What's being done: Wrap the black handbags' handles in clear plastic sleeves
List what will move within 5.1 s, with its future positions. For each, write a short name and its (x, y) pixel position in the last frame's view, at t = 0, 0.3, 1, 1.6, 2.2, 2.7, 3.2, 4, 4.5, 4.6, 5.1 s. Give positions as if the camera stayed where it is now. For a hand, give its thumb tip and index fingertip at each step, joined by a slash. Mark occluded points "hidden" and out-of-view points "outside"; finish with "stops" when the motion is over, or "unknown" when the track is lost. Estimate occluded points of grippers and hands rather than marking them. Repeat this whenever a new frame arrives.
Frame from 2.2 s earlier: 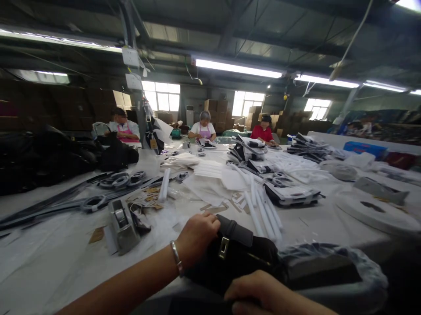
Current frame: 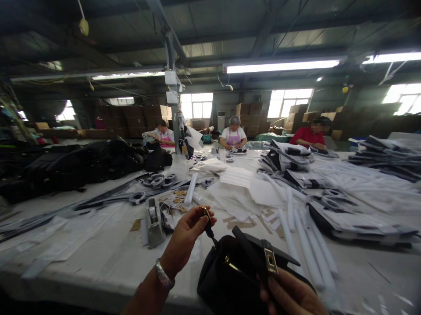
black handbag with gold hardware: (240, 278) (237, 281) (245, 286) (241, 291) (241, 290) (234, 277) (232, 288) (244, 306) outside outside outside
black strap in clear plastic sleeve: hidden (258, 256) (252, 244) (249, 243) (252, 244) (244, 250) (240, 250) (233, 231) (264, 201) (265, 195) (233, 197)
left hand: (208, 217)/(208, 209) (216, 226)/(216, 225) (233, 247)/(236, 221) (233, 237)/(236, 219) (251, 260)/(255, 243) (220, 227)/(222, 217) (223, 237)/(223, 225) (246, 252)/(245, 234) (263, 256)/(265, 235) (268, 258)/(269, 237) (271, 259)/(269, 243)

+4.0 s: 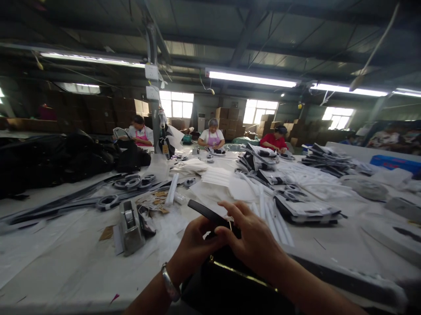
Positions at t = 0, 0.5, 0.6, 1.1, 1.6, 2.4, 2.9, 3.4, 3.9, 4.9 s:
black handbag with gold hardware: (232, 282) (246, 293) (248, 295) (245, 295) (240, 279) (239, 277) (238, 279) (229, 281) (232, 286) (226, 274)
black strap in clear plastic sleeve: (220, 220) (247, 190) (248, 186) (221, 190) (254, 210) (259, 233) (266, 226) (250, 227) (250, 218) (253, 224)
left hand: (232, 237)/(230, 222) (245, 238)/(246, 222) (250, 238)/(250, 222) (251, 240)/(249, 228) (240, 232)/(240, 219) (244, 249)/(241, 234) (244, 236)/(241, 228) (239, 238)/(238, 228) (241, 233)/(233, 220) (219, 242)/(214, 222)
right hand: (219, 228)/(218, 205) (259, 144)/(238, 157) (257, 132)/(237, 144) (235, 157)/(235, 150) (247, 206)/(244, 211) (278, 220)/(273, 220) (250, 228)/(247, 230) (247, 221)/(249, 246) (235, 237)/(222, 225) (242, 187)/(245, 201)

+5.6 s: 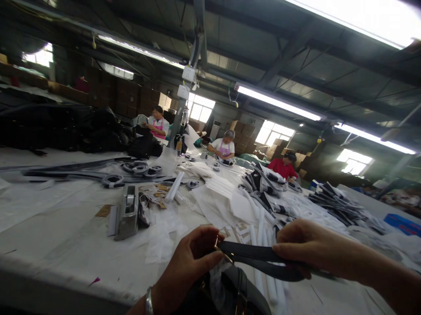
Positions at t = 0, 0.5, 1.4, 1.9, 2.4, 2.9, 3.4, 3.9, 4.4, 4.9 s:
black handbag with gold hardware: (227, 296) (228, 298) (230, 306) (230, 303) (230, 299) (219, 292) (220, 287) (220, 295) (238, 309) (240, 313)
black strap in clear plastic sleeve: (266, 262) (264, 257) (243, 248) (242, 250) (220, 265) (222, 244) (223, 238) (233, 262) (255, 275) (261, 280)
left hand: (223, 255)/(217, 234) (220, 254)/(218, 237) (225, 257)/(221, 249) (226, 257)/(222, 239) (220, 248)/(216, 229) (156, 259)/(155, 246) (164, 257)/(164, 251) (221, 234)/(222, 229) (237, 250)/(234, 247) (235, 267)/(233, 255)
right hand: (271, 252)/(293, 272) (260, 233)/(266, 248) (251, 245)/(244, 229) (240, 243)/(233, 238) (220, 264)/(216, 238) (229, 251)/(226, 241) (229, 245)/(225, 230) (233, 268)/(226, 237) (251, 277)/(244, 273) (253, 282)/(239, 256)

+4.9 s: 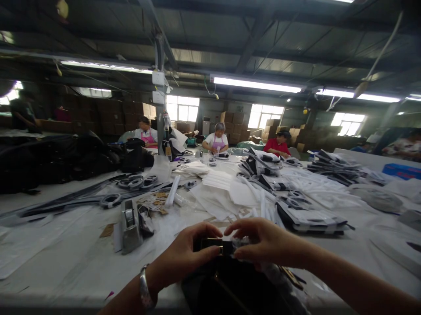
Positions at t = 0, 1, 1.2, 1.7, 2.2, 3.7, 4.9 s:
black handbag with gold hardware: (229, 287) (228, 282) (230, 281) (225, 271) (241, 300) (242, 296) (236, 290)
black strap in clear plastic sleeve: (247, 254) (252, 253) (257, 255) (247, 228) (263, 260) (270, 253) (271, 236)
left hand: (221, 249)/(221, 238) (226, 241)/(224, 235) (229, 243)/(227, 224) (225, 230)/(218, 224) (222, 228)/(224, 215) (228, 234)/(228, 236) (222, 245)/(226, 252)
right hand: (238, 257)/(227, 238) (233, 240)/(229, 222) (234, 240)/(229, 224) (228, 282)/(220, 260) (209, 242)/(210, 240) (224, 242)/(216, 241) (250, 231)/(246, 218)

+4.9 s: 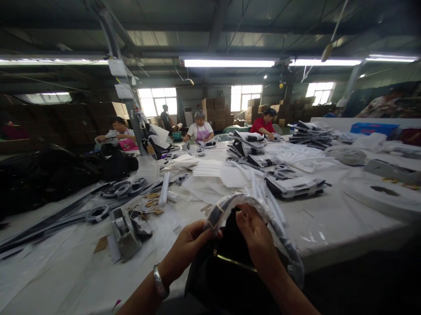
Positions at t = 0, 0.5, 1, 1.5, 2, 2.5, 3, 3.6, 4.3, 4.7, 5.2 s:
black handbag with gold hardware: (234, 267) (230, 280) (215, 290) (213, 292) (228, 302) outside outside outside outside outside outside
black strap in clear plastic sleeve: (260, 210) (252, 216) (253, 283) outside outside hidden hidden outside outside outside outside
left hand: (216, 230)/(222, 235) (210, 250)/(211, 235) (220, 281)/(212, 255) outside/(217, 314) outside outside outside outside outside outside outside
right hand: (239, 210)/(235, 199) (231, 249)/(225, 253) (219, 247)/(227, 252) outside outside outside outside outside outside outside outside

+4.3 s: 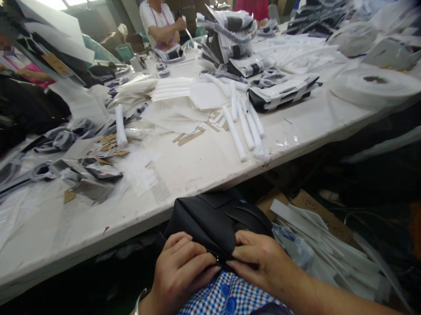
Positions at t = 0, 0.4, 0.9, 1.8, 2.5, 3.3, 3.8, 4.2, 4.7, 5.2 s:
black handbag with gold hardware: (217, 227) (217, 226) (213, 227) (210, 222) (210, 217) (208, 216) (212, 216) (212, 221) (205, 220) (203, 224)
black strap in clear plastic sleeve: (294, 247) (291, 247) (285, 247) (279, 239) (271, 215) (266, 208) (267, 196) (263, 197) (256, 205) (256, 210)
left hand: (217, 261)/(215, 261) (217, 255)/(212, 255) (209, 255)/(212, 253) (206, 244)/(206, 237) (202, 241)/(202, 234) (201, 238)/(204, 236) (211, 242)/(210, 236) (212, 249)/(214, 243) (202, 248)/(202, 243) (199, 252)/(200, 247)
right hand: (230, 258)/(237, 274) (223, 266)/(238, 270) (224, 255)/(234, 268) (216, 244)/(218, 250) (213, 242)/(218, 254) (210, 238)/(207, 240) (218, 241)/(223, 248) (219, 246)/(220, 245) (208, 243)/(215, 251) (207, 251)/(205, 247)

